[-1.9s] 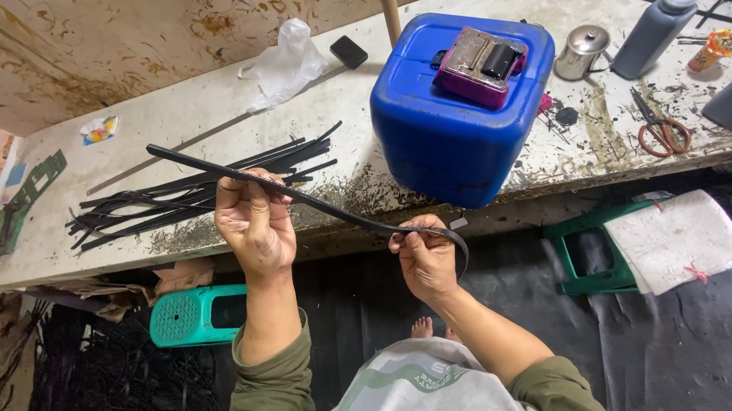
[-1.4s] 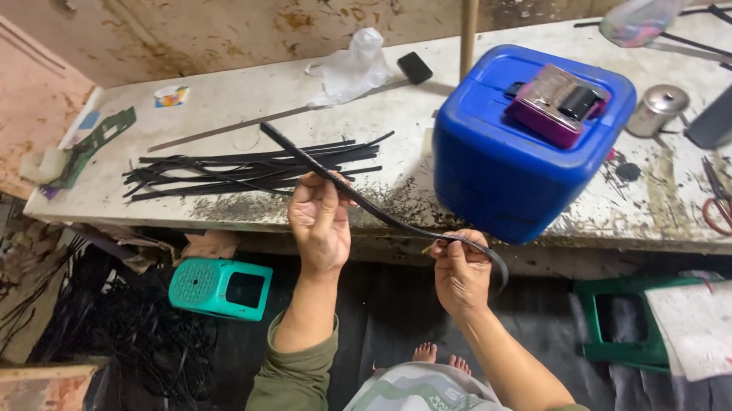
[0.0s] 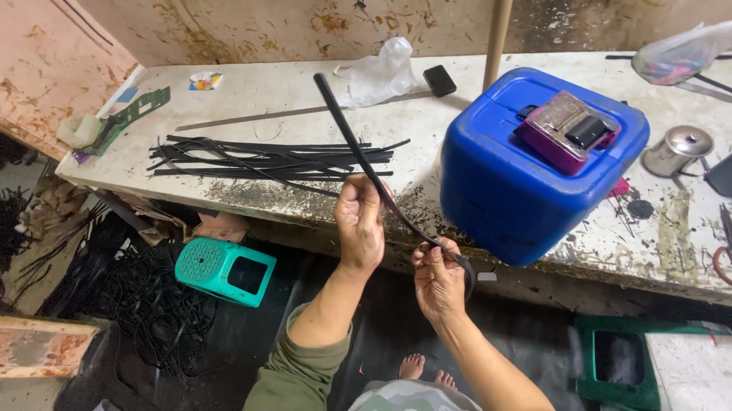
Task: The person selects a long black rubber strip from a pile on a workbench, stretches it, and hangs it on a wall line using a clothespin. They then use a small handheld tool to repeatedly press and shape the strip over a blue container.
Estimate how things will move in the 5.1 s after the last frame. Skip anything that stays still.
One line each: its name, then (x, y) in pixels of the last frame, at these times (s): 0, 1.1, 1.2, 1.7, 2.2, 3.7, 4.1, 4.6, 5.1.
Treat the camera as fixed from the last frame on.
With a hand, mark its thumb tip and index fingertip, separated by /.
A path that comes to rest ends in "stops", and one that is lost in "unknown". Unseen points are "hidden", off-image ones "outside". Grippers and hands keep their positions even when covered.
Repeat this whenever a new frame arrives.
long black rubber strip: (396, 211) (418, 201) (422, 201) (471, 216) (557, 233) (516, 220) (516, 218) (518, 213) (511, 213)
thin metal applicator stick: hidden hidden hidden hidden (616, 208) (613, 157) (626, 158) (637, 156) (624, 148)
left hand: (367, 186)/(376, 187) (412, 164)/(417, 181) (419, 169)/(425, 185) (462, 187)/(464, 199) (545, 205)/(549, 217) (511, 190)/(516, 202) (514, 185)/(520, 200) (520, 180)/(525, 199) (512, 181)/(517, 199)
right hand: (435, 247)/(437, 244) (536, 218)/(534, 223) (597, 181)/(597, 184) (631, 120)/(634, 120) (619, 202)/(622, 203) (616, 164)/(615, 161) (635, 172)/(633, 165) (648, 167)/(649, 164) (631, 156)/(630, 155)

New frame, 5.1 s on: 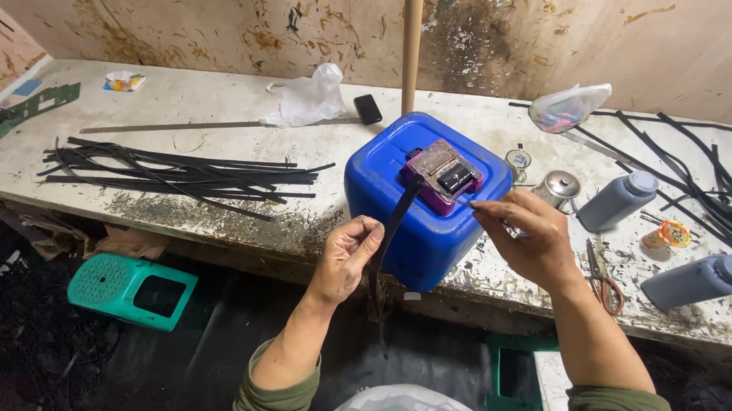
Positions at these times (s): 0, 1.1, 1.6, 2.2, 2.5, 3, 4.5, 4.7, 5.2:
long black rubber strip: (377, 258) (367, 258) (367, 260) (365, 260) (366, 260) (367, 257) (346, 260) (346, 260) (341, 265)
thin metal applicator stick: (469, 204) (449, 199) (447, 201) (489, 189) (487, 194) (478, 212) (425, 207) (417, 209) (413, 215)
left hand: (380, 227)/(384, 245) (366, 236)/(370, 250) (365, 234)/(369, 249) (367, 230)/(371, 245) (367, 228)/(372, 244) (368, 231)/(373, 246) (346, 237)/(351, 253) (346, 236)/(350, 251) (339, 240)/(342, 256)
right hand: (475, 212)/(472, 211) (459, 206)/(454, 203) (459, 209)/(454, 206) (496, 196)/(493, 190) (492, 204)/(491, 200) (484, 227)/(483, 217) (431, 217)/(429, 210) (425, 220)/(422, 214) (419, 223)/(417, 218)

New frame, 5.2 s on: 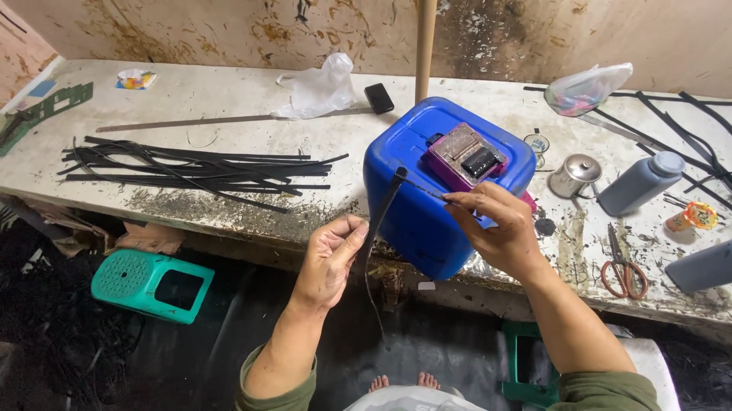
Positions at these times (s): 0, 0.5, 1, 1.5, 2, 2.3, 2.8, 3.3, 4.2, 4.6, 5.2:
long black rubber strip: (366, 249) (369, 248) (365, 245) (360, 224) (351, 225) (346, 223) (325, 229) (341, 230) (333, 227) (337, 228) (336, 214)
thin metal applicator stick: (438, 196) (422, 226) (417, 237) (402, 168) (384, 86) (351, 59) (345, 71) (335, 93) (329, 119) (313, 107) (334, 58)
left hand: (364, 224)/(368, 240) (369, 218)/(375, 234) (368, 209)/(374, 226) (361, 189)/(368, 206) (354, 187)/(361, 203) (347, 193)/(356, 211) (318, 202)/(325, 220) (338, 194)/(349, 207) (322, 193)/(329, 207) (329, 209)/(337, 219) (331, 213)/(333, 217)
right hand: (444, 205)/(443, 200) (442, 230)/(432, 226) (435, 237)/(425, 236) (449, 148)/(449, 153) (370, 143)/(374, 139) (350, 118)/(356, 114) (346, 110)/(348, 119) (336, 128)/(338, 137) (334, 163)/(341, 165) (323, 153)/(334, 159) (336, 93)/(342, 101)

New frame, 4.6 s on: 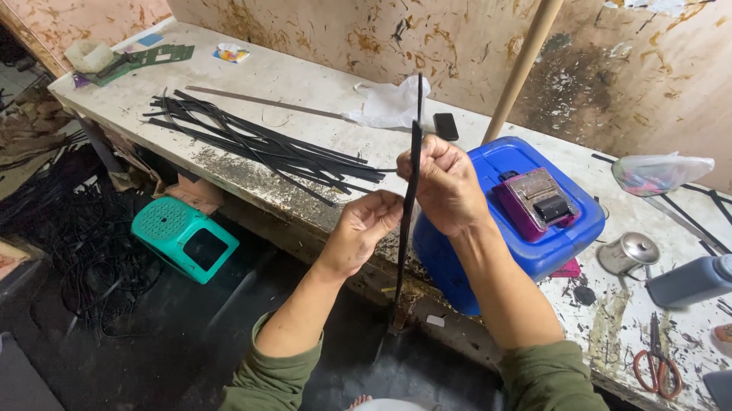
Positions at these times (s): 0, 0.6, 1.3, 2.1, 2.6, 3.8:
long black rubber strip: (405, 226) (403, 214) (416, 214) (446, 223) (455, 219) (439, 218)
thin metal applicator stick: (420, 112) (450, 75) (580, 227) (558, 240) (549, 241) (496, 223)
left hand: (402, 207)/(407, 218) (397, 213)/(398, 217) (406, 222)/(408, 223) (437, 232)/(437, 239) (450, 223)/(449, 228) (435, 221)/(434, 226)
right hand: (415, 155)/(422, 164) (441, 106)/(443, 115) (576, 231)/(584, 230) (556, 252)/(563, 249) (551, 251)/(557, 245) (514, 232)/(516, 230)

